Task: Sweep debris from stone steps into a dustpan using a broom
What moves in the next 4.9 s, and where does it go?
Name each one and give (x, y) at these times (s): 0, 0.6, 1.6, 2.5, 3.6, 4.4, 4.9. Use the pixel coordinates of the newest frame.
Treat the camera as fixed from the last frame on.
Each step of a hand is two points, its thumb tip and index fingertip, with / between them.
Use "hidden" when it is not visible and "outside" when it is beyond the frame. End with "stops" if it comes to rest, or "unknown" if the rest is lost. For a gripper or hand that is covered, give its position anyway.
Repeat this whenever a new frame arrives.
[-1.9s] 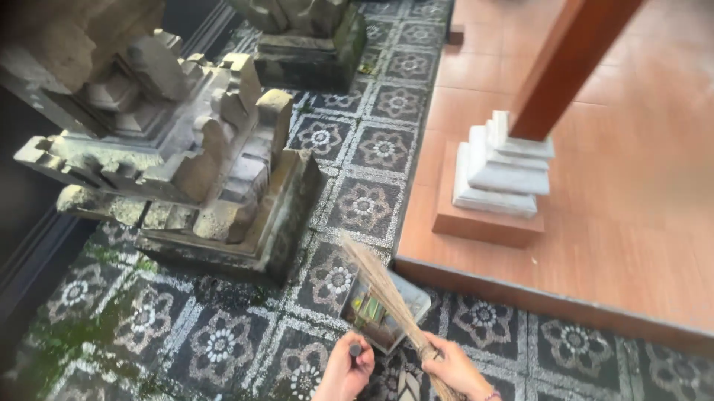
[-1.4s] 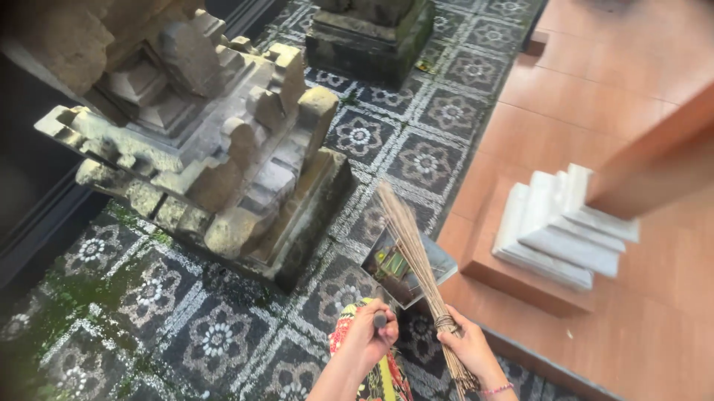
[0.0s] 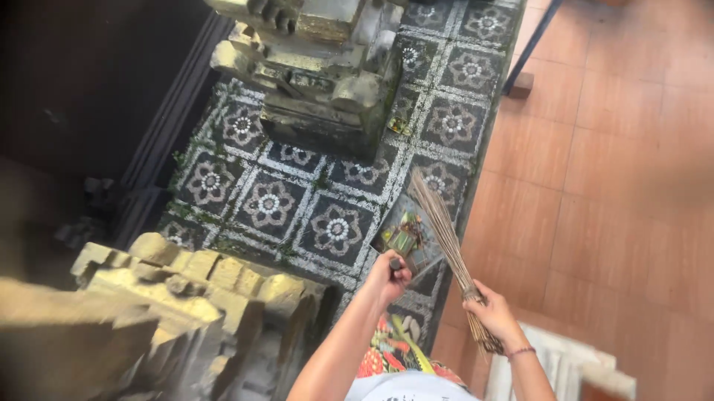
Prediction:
stick broom: (452, 254) (461, 81) (436, 5) (441, 21) (438, 57) (467, 64) outside
grey long-handled dustpan: (411, 237) (423, 93) (422, 70) (415, 76) (404, 66) (422, 71) outside
green palm-leaf offering tray: (399, 127) (399, 127) (399, 127) (397, 168) (382, 161) (392, 156) (423, 99)
left hand: (401, 259)/(398, 262) (424, 111)/(423, 110) (424, 85)/(425, 86) (415, 88)/(416, 89) (406, 82)/(407, 81) (420, 86)/(420, 87) (458, 7)/(455, 10)
right hand: (466, 304)/(472, 281) (472, 100)/(473, 96) (443, 10)/(444, 17) (458, 23)/(452, 27) (449, 60)/(445, 63) (491, 68)/(483, 70) outside

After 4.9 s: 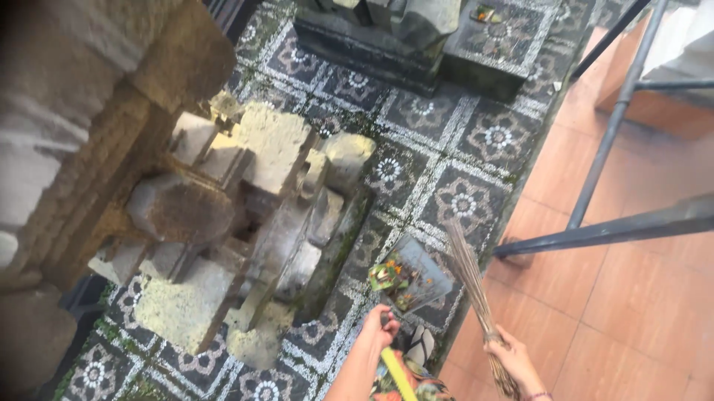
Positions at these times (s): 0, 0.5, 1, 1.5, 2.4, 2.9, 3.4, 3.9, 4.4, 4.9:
stick broom: (477, 299) (490, 165) (538, 38) outside outside outside outside outside outside outside
grey long-handled dustpan: (413, 276) (444, 165) (474, 66) (497, 7) outside outside outside outside outside outside
green palm-leaf offering tray: (384, 276) (424, 156) (457, 41) outside outside outside outside outside outside outside
tan square offering tray with flowers: (483, 14) (483, 14) (483, 14) (483, 14) (483, 14) (483, 14) (483, 14) (482, 36) (482, 59) (481, 84)
left hand: (390, 308)/(385, 311) (428, 194)/(424, 196) (455, 84)/(453, 85) (488, 28)/(484, 30) (506, 5)/(504, 11) outside outside outside outside outside
right hand: (486, 346)/(496, 326) (497, 201)/(504, 188) (532, 64)/(530, 63) outside outside outside outside outside outside outside

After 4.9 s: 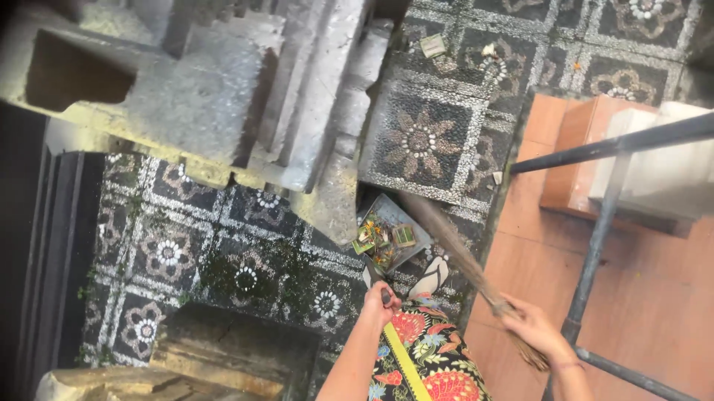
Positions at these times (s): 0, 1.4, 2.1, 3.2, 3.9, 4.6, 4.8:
stick broom: (474, 276) (485, 262) (485, 303) (474, 264) (455, 302) (434, 327) (459, 329)
grey long-handled dustpan: (390, 234) (421, 223) (426, 237) (385, 259) (376, 258) (371, 258) (360, 268)
green palm-leaf offering tray: (366, 239) (400, 217) (404, 228) (365, 253) (356, 251) (350, 251) (342, 255)
tan square offering tray with flowers: (404, 235) (414, 243) (413, 246) (383, 266) (380, 265) (375, 264) (363, 273)
left hand: (386, 287)/(388, 291) (411, 268)/(409, 269) (411, 276)/(412, 278) (372, 294)/(374, 294) (360, 293)/(362, 293) (347, 295)/(348, 295) (335, 301)/(333, 302)
right hand: (502, 324)/(496, 295) (487, 288)/(487, 276) (494, 337)/(490, 321) (468, 297)/(470, 288) (471, 335)/(465, 320) (441, 370)/(448, 354) (442, 349)/(445, 349)

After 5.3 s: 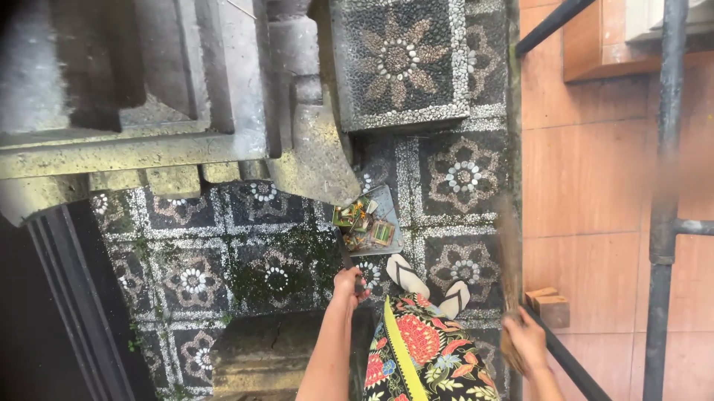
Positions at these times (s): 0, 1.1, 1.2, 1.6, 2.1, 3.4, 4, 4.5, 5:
stick broom: (510, 281) (495, 268) (461, 273) (500, 218) (450, 248) (405, 263) (391, 250) (455, 304) (423, 373)
grey long-handled dustpan: (369, 224) (362, 229) (360, 230) (360, 230) (361, 224) (346, 289) (338, 318) (345, 330) (353, 356)
green palm-leaf offering tray: (346, 216) (338, 219) (335, 219) (333, 228) (331, 226) (327, 307) (320, 335) (326, 345) (335, 364)
tan square offering tray with flowers: (382, 233) (374, 237) (373, 240) (376, 235) (373, 218) (358, 280) (352, 316) (359, 328) (369, 354)
left hand: (360, 273)/(357, 272) (353, 273)/(351, 275) (353, 273)/(351, 274) (341, 274)/(338, 276) (349, 263)/(349, 265) (352, 342)/(350, 344) (356, 367)/(357, 371) (363, 382)/(365, 383) (373, 393)/(374, 394)
right hand: (503, 320)/(519, 308) (488, 305)/(502, 295) (454, 301)/(455, 301) (490, 247)/(505, 237) (474, 295)/(471, 269) (443, 297)/(432, 275) (408, 279)/(408, 260) (486, 334)/(489, 334) outside/(463, 396)

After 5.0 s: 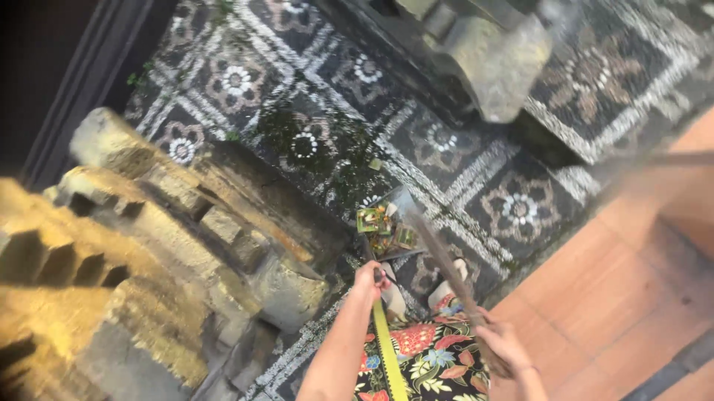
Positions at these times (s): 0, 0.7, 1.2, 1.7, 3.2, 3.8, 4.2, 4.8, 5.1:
stick broom: (452, 281) (348, 128) (371, 190) (387, 230) outside outside outside hidden hidden
grey long-handled dustpan: (390, 226) (351, 218) (336, 217) (346, 223) outside outside outside hidden hidden
green palm-leaf offering tray: (369, 219) (335, 239) (327, 237) (332, 245) outside outside outside hidden hidden
tan square offering tray with flowers: (406, 236) (364, 213) (351, 209) hidden outside hidden hidden hidden hidden
left hand: (380, 266)/(381, 267) (366, 273)/(368, 277) (357, 261)/(360, 261) (365, 269)/(367, 269) outside outside outside unknown
right hand: (474, 330)/(470, 321) (373, 154)/(372, 136) (411, 209)/(404, 200) (419, 256)/(417, 242) outside outside outside unknown

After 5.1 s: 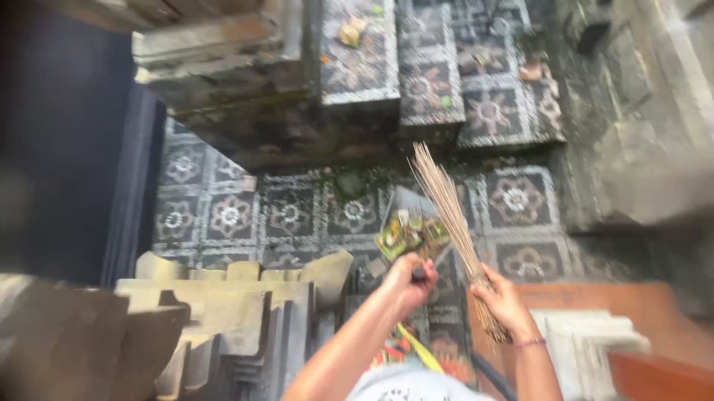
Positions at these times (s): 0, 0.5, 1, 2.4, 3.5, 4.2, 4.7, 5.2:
stick broom: (457, 236) (499, 151) (536, 59) outside outside outside outside outside
grey long-handled dustpan: (413, 226) (449, 133) (500, 33) outside outside outside outside outside
green palm-leaf offering tray: (392, 239) (427, 149) (488, 49) outside outside outside outside outside
tan square offering tray with flowers: (435, 231) (467, 130) (512, 25) outside outside hidden hidden hidden
brown leaf offering tray with yellow flowers: (353, 30) (353, 30) (353, 30) (353, 30) (354, 32) (414, 33) (416, 38) (420, 42)
left hand: (424, 267)/(424, 263) (459, 151)/(456, 151) (518, 45)/(513, 48) outside outside outside outside outside
right hand: (473, 287)/(479, 265) (510, 190)/(516, 174) (558, 81)/(553, 72) outside outside outside outside outside

